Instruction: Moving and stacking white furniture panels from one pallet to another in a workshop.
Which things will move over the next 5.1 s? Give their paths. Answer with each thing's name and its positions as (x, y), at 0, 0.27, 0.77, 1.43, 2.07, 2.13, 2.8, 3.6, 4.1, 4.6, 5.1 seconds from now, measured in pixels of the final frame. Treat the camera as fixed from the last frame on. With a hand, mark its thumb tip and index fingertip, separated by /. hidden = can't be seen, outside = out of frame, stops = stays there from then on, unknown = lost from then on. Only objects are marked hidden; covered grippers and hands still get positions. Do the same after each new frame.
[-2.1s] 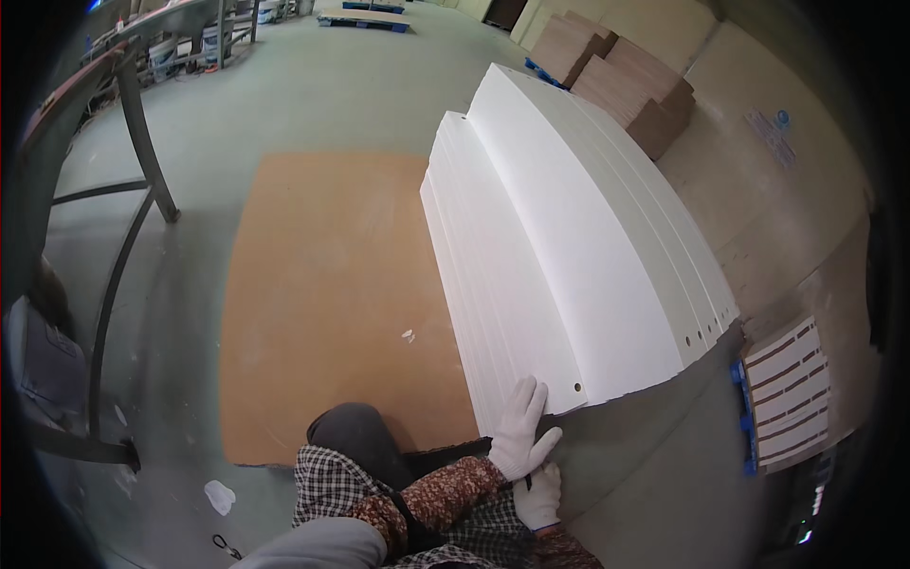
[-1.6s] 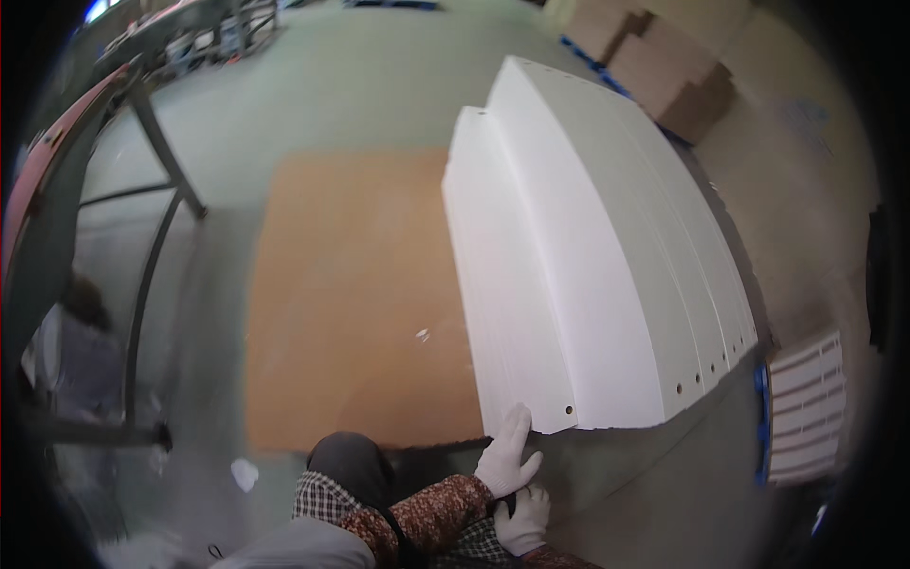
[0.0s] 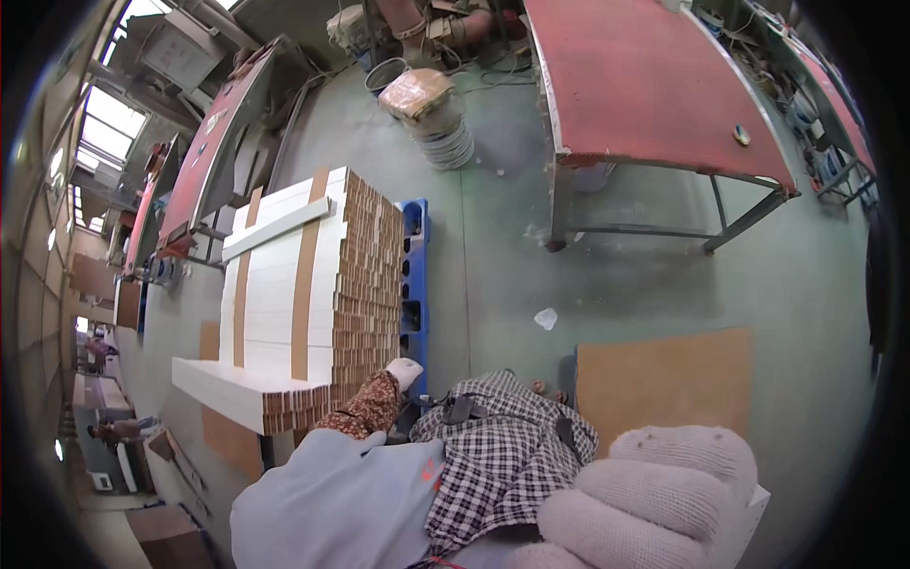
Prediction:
left hand: (421, 369)/(419, 371) (438, 369)/(435, 371) (418, 324)/(420, 330) (426, 298)/(428, 308) (419, 215)/(419, 225) (416, 208)/(415, 218) (414, 194)/(419, 189) (462, 88)/(460, 96) (531, 22)/(535, 18) outside outside
right hand: (539, 558)/(518, 546) (538, 550)/(495, 544) (386, 243)/(342, 237) (597, 158)/(599, 145) (593, 134)/(608, 123) (593, 136)/(610, 126) (600, 140)/(626, 145) (591, 155)/(611, 158) (594, 135)/(604, 144) (576, 92)/(586, 103) (566, 82)/(577, 90)

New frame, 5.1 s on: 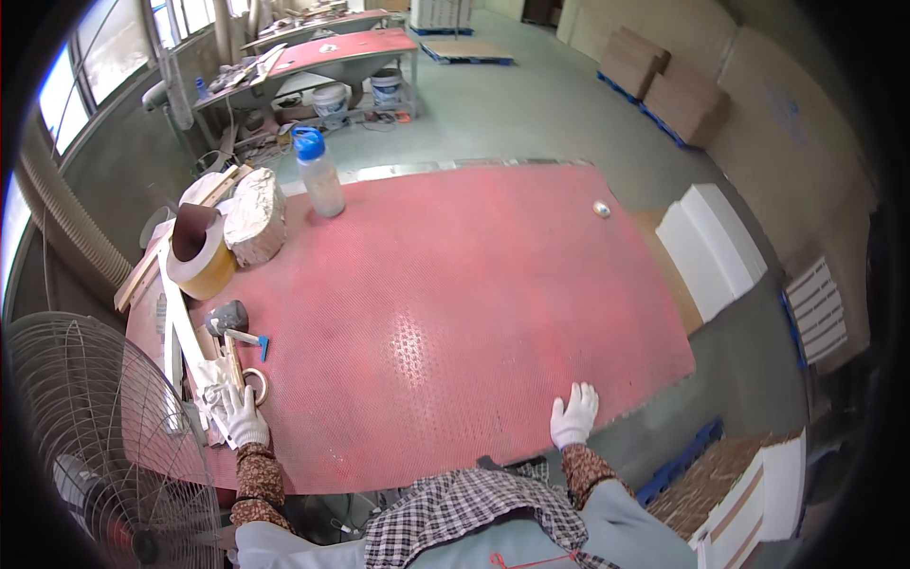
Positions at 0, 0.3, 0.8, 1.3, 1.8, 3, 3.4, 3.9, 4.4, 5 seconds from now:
small round putty cup with blue scraper: (601, 209) (601, 209) (601, 209) (601, 209) (601, 209) (601, 209) (601, 209) (595, 210) (564, 248) (516, 352)
left hand: (253, 410)/(245, 390) (249, 410)/(243, 394) (270, 333)/(256, 311) (241, 331)/(243, 318) (252, 334)/(242, 320) (453, 335)/(436, 312) (444, 350)/(426, 326) (448, 362)/(430, 335) (463, 341)/(447, 320) (479, 336)/(466, 310)
right hand: (558, 402)/(577, 385) (558, 403)/(575, 384) (567, 402)/(581, 384) (558, 412)/(579, 396) (553, 408)/(573, 392) (567, 395)/(573, 381) (599, 261)/(616, 252) (583, 219)/(606, 208) (553, 263)/(568, 239) (508, 364)/(527, 325)

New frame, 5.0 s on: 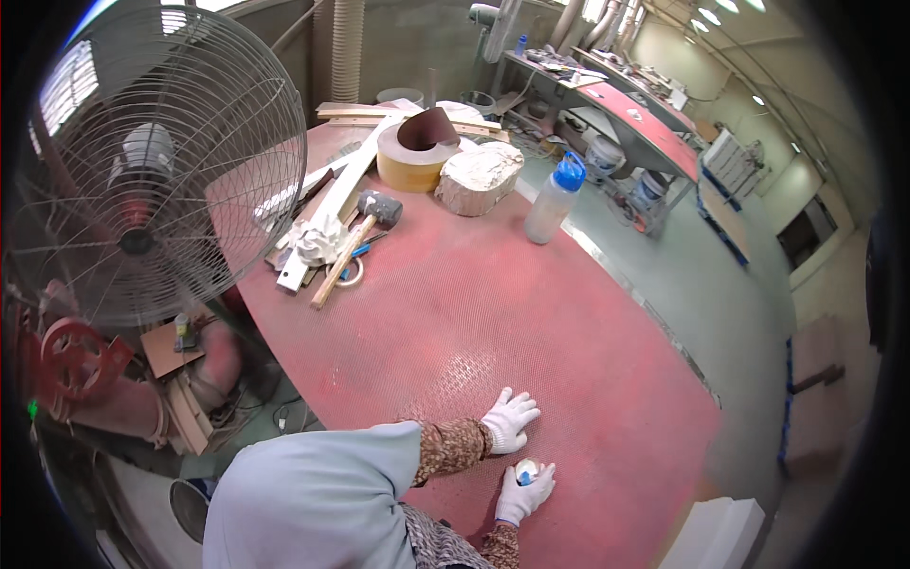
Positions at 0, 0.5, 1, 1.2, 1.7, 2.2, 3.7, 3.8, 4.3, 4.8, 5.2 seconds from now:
small round putty cup with blue scraper: (526, 472) (463, 433) (463, 435) (457, 434) (460, 335) (425, 215) hidden hidden hidden hidden hidden
left hand: (521, 434)/(536, 408) (453, 440)/(499, 429) (455, 446)/(497, 430) (451, 449)/(490, 431) (462, 349)/(476, 334) (425, 226)/(429, 211) (471, 396)/(494, 379) (468, 454)/(498, 443) (462, 480)/(493, 479) (468, 488)/(497, 486) (471, 485)/(500, 482)
right hand: (509, 471)/(554, 466) (455, 439)/(505, 435) (447, 439)/(501, 438) (439, 444)/(496, 439) (455, 476)/(494, 467) (444, 474)/(482, 469) (458, 442)/(485, 442) (446, 459)/(474, 461) (278, 531)/(275, 526) (246, 427)/(246, 419) (248, 456)/(248, 450)

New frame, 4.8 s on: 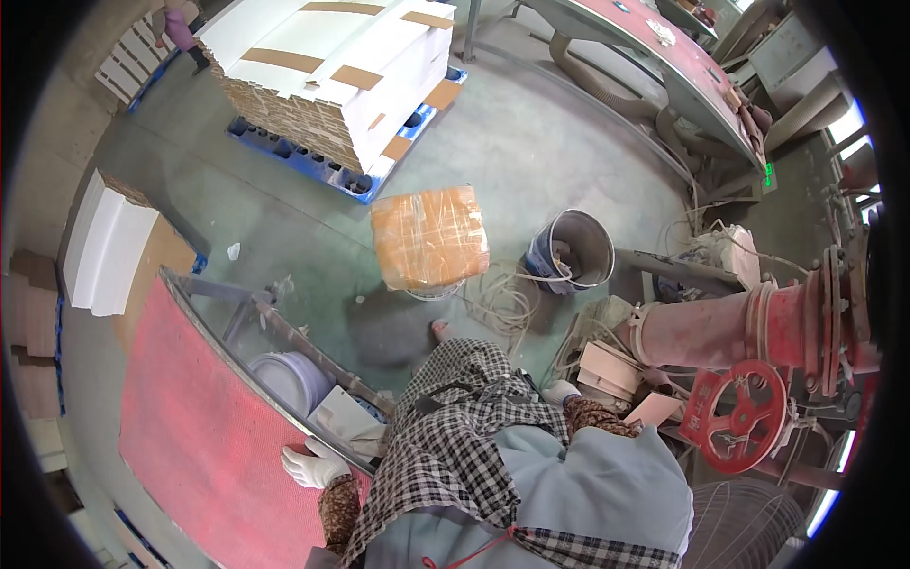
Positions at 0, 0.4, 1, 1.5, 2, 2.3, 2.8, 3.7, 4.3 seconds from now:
yellow air blow gun with hose: hidden hidden hidden (537, 266) (497, 288) (455, 310) (319, 379) (274, 452) (249, 393)
left hand: (306, 441)/(281, 448) (304, 445)/(279, 453) (360, 456)/(339, 461) (370, 476)/(354, 482) (373, 405)/(354, 409) (378, 328)/(360, 328) (247, 394)/(275, 361) (271, 488)/(258, 470) (279, 487)/(275, 477)
right hand: (545, 390)/(548, 393) (536, 359)/(539, 359) (556, 285)/(549, 296) (530, 285)/(531, 287) (545, 261)/(543, 265) (556, 202)/(550, 212) (459, 283)/(440, 262) (284, 432)/(249, 445) (253, 378)/(237, 388)

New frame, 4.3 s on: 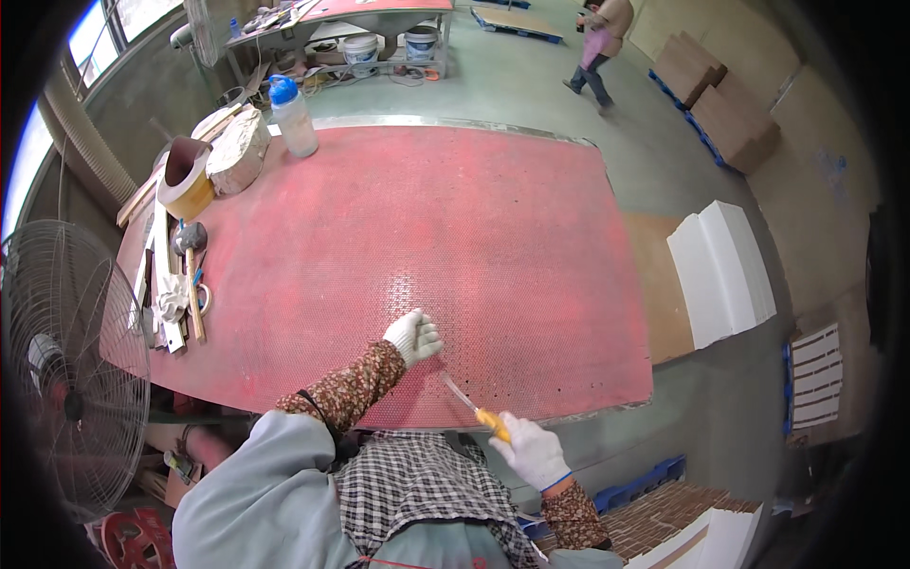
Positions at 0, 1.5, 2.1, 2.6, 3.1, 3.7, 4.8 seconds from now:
yellow air blow gun with hose: (491, 421) (552, 233) (443, 236) (619, 255) (560, 377) (519, 564) (570, 511)
left hand: (418, 309)/(427, 320) (378, 303)/(366, 279) (384, 302)/(371, 278) (378, 305)/(365, 280) (372, 302)/(360, 278) (375, 291)/(365, 268) (366, 390)/(353, 363)
right hand: (492, 443)/(505, 415) (546, 238)/(558, 247) (442, 245)/(463, 246) (608, 254)/(615, 268) (555, 384)/(566, 385) outside (563, 515)/(571, 521)

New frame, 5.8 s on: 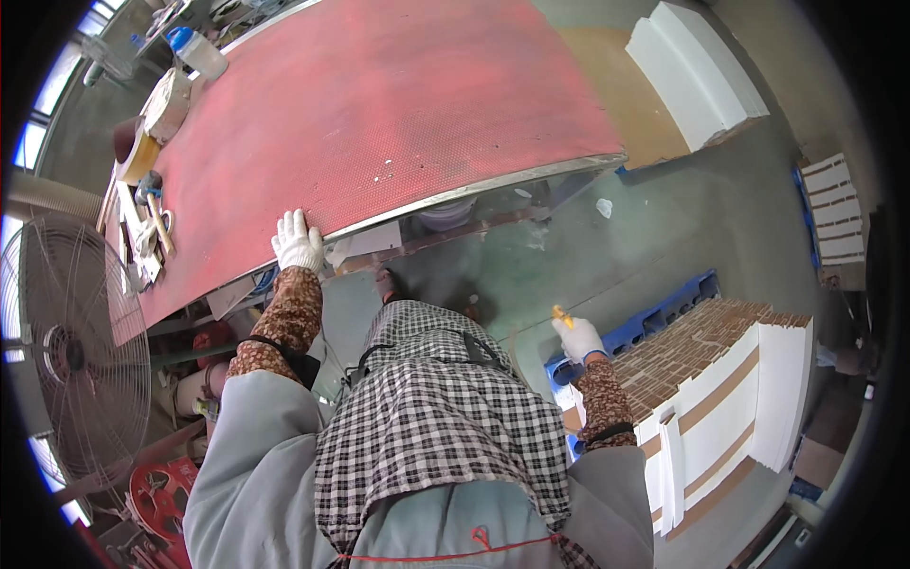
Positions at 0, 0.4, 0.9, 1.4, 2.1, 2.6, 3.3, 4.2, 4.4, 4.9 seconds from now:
yellow air blow gun with hose: (562, 316) (518, 330) (483, 299) (423, 330) (573, 346) (651, 331) (648, 270) (663, 156) (681, 132) (605, 137)
left hand: (313, 229)/(295, 211) (335, 242)/(314, 221) (362, 382)/(362, 381) (344, 380)/(352, 381) (324, 329)/(327, 332) (445, 179)/(440, 156) (557, 112)/(547, 90) (537, 82)/(521, 60) stops
right hand: (559, 320)/(564, 335) (512, 339)/(527, 347) (479, 309)/(501, 304) (419, 343)/(442, 326) (563, 354)/(577, 363) (642, 331)/(642, 346) (646, 268)/(651, 280) (658, 153)/(664, 165) (676, 129)/(682, 144) (606, 136)/(609, 147)

